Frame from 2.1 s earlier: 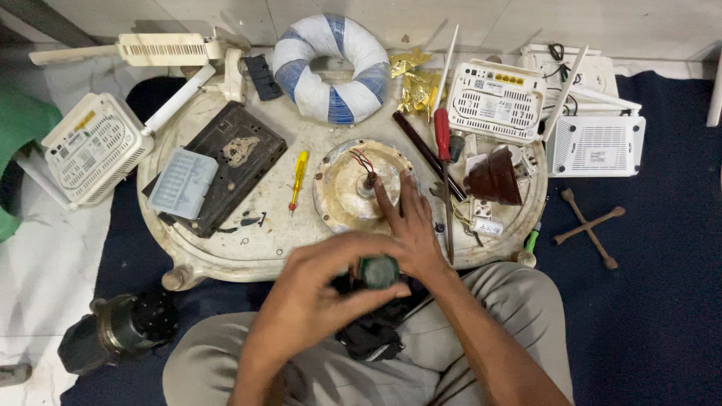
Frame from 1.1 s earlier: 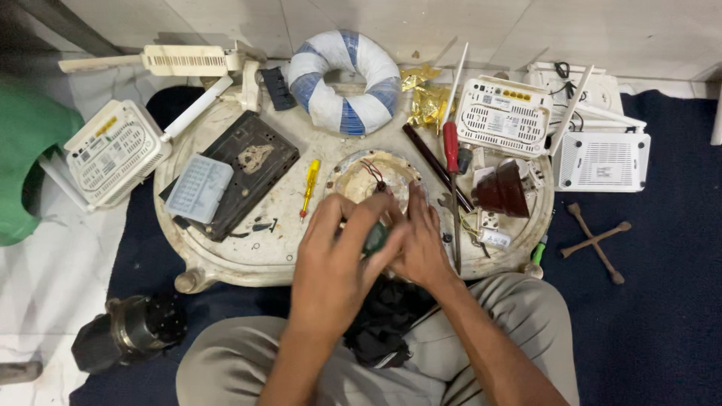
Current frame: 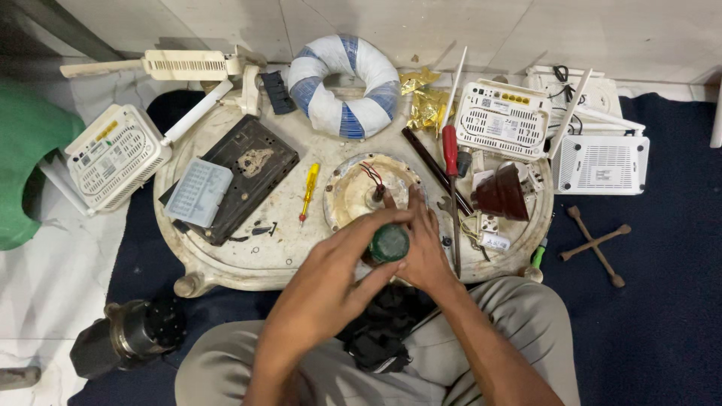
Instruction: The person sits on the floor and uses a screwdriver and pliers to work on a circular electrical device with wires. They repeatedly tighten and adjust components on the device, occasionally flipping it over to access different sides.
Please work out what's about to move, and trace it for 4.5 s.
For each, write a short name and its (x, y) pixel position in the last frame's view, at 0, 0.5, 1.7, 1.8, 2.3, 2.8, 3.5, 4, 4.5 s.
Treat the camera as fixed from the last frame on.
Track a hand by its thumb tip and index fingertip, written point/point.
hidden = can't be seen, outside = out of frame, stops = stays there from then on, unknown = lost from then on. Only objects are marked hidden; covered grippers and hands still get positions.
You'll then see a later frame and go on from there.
green-handled screwdriver: (387, 244) (384, 232) (354, 225) (340, 220) (318, 212) (308, 209) (299, 210) (291, 211) (283, 212)
left hand: (402, 272)/(399, 213) (402, 250)/(373, 199) (380, 247)/(373, 202) (372, 237)/(350, 201) (352, 208)/(313, 194) (332, 196)/(299, 187) (317, 190)/(290, 192) (314, 190)/(283, 194) (315, 194)/(273, 190)
right hand: (369, 254)/(388, 194) (374, 253)/(390, 195) (368, 254)/(389, 194) (368, 260)/(390, 196) (368, 256)/(378, 237) (375, 255)/(381, 244) (410, 258)/(418, 251) (374, 252)/(396, 239) (397, 255)/(411, 227)

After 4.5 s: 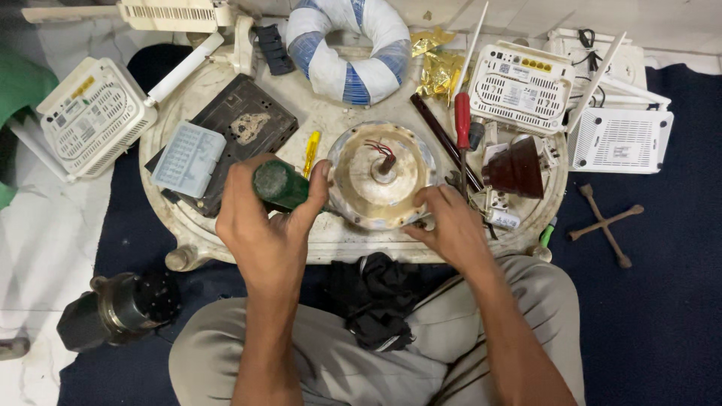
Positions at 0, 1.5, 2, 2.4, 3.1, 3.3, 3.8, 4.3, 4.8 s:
green-handled screwdriver: (287, 188) (346, 198) (360, 211) (379, 207) (396, 220) (389, 218) (401, 206) (413, 235) (387, 216)
left hand: (323, 168)/(275, 162) (383, 188)/(346, 178) (397, 201)/(355, 188) (402, 237)/(381, 178) (411, 241)/(406, 183) (420, 219)/(389, 178) (417, 235)/(418, 194) (443, 248)/(427, 211) (412, 186)/(387, 183)
right hand: (405, 230)/(421, 201) (377, 238)/(382, 219) (382, 243)/(388, 227) (381, 243)/(384, 225) (380, 243)/(382, 228) (378, 244)/(379, 222) (380, 237)/(382, 220) (383, 238)/(386, 221) (385, 238)/(391, 216)

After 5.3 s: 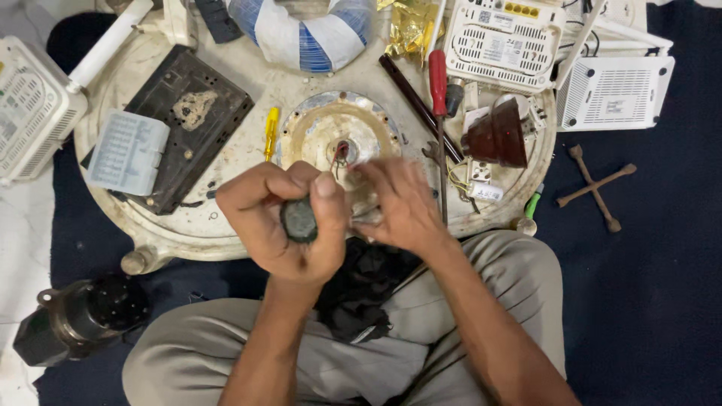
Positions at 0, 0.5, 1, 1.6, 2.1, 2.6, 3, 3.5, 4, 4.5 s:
green-handled screwdriver: (302, 220) (343, 224) (358, 226) (364, 237) (359, 252) (308, 195) (334, 187) (388, 236) (347, 197) (342, 200)
round fan motor with wires: (340, 151) (346, 153) (345, 151) (346, 153) (347, 151) (352, 142) (345, 142) (351, 146) stops
left hand: (327, 182)/(289, 189) (367, 184)/(373, 174) (371, 185)/(372, 184) (372, 196)/(374, 186) (343, 207)/(347, 196) (320, 205)/(305, 162) (356, 222)/(370, 159) (400, 272)/(425, 225) (413, 197)/(369, 201) (363, 155)/(374, 167)
right hand: (357, 224)/(365, 167) (348, 198)/(346, 150) (349, 176)/(351, 134) (346, 187)/(354, 139) (332, 193)/(357, 137) (338, 211)/(367, 120) (367, 195)/(356, 124) (353, 168)/(350, 115) (360, 151)/(352, 111) (347, 164)/(358, 111)

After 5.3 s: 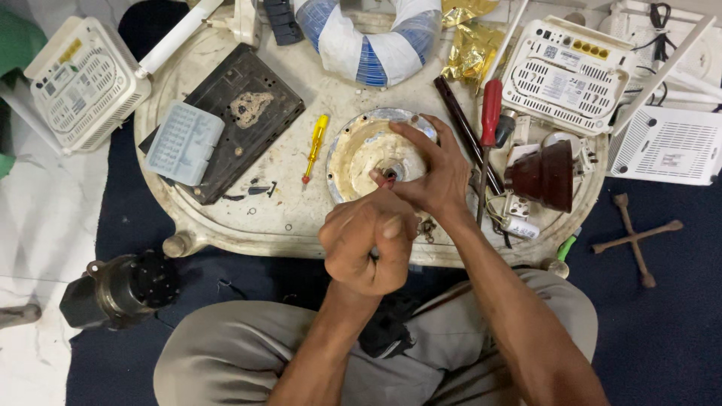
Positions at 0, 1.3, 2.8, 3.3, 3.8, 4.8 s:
green-handled screwdriver: (373, 250) hidden (453, 209) (461, 222) (453, 237) (474, 264)
left hand: (395, 205)/(395, 233) (314, 227)/(342, 218) (324, 153)/(324, 153) (342, 163)/(361, 183) (350, 159)/(333, 177) (400, 179)/(400, 164)
right hand: (373, 179)/(397, 125) (381, 184)/(407, 124) (423, 206)/(432, 197) (437, 217)/(438, 213) (459, 240)/(425, 243) (433, 291)/(448, 271)

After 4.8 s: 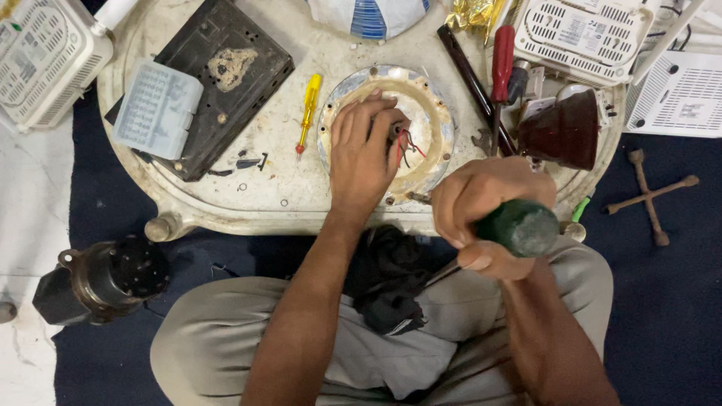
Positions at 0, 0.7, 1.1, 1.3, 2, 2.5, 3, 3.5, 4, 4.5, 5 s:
green-handled screwdriver: (505, 224) (514, 167) (468, 187) (465, 195) (500, 210) (514, 246) (491, 217) (487, 232) (509, 231) (504, 220) (498, 224)
left hand: (399, 136)/(399, 118) (396, 133)/(395, 113) (397, 131)/(396, 115) (397, 133)/(395, 117) (403, 134)/(399, 117) (403, 134)/(401, 119) (405, 138)/(402, 122) (406, 140)/(401, 126) (411, 145)/(403, 126) (413, 144)/(405, 123) (409, 132)/(402, 119)
right hand: (464, 258)/(470, 234) (480, 143)/(507, 148) (430, 206)/(462, 153) (436, 212)/(476, 158) (432, 197)/(456, 198) (457, 245)/(484, 255) (525, 266)/(478, 196) (533, 250)/(459, 238) (583, 244)/(488, 258) (592, 237)/(487, 233) (569, 253)/(508, 208)

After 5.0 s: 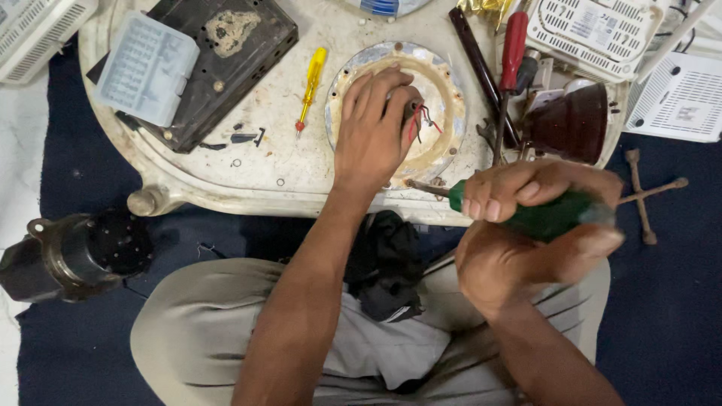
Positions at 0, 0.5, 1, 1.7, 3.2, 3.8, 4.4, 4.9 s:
green-handled screwdriver: (530, 210) (493, 222) (492, 227) (503, 238) (543, 222) (563, 182) (568, 156) (574, 172)
left hand: (419, 112)/(413, 96) (417, 115)/(415, 93) (417, 117)/(412, 93) (417, 116)/(412, 99) (421, 119)/(400, 64) (406, 98)/(370, 53) (413, 106)/(380, 59) (414, 105)/(379, 60)
right hand: (617, 243)/(537, 195) (533, 267)/(513, 205) (438, 282)/(460, 256) (456, 211)/(460, 224) (504, 184)/(507, 235) (611, 143)/(561, 156) (572, 182)/(576, 185) (610, 141)/(564, 161)

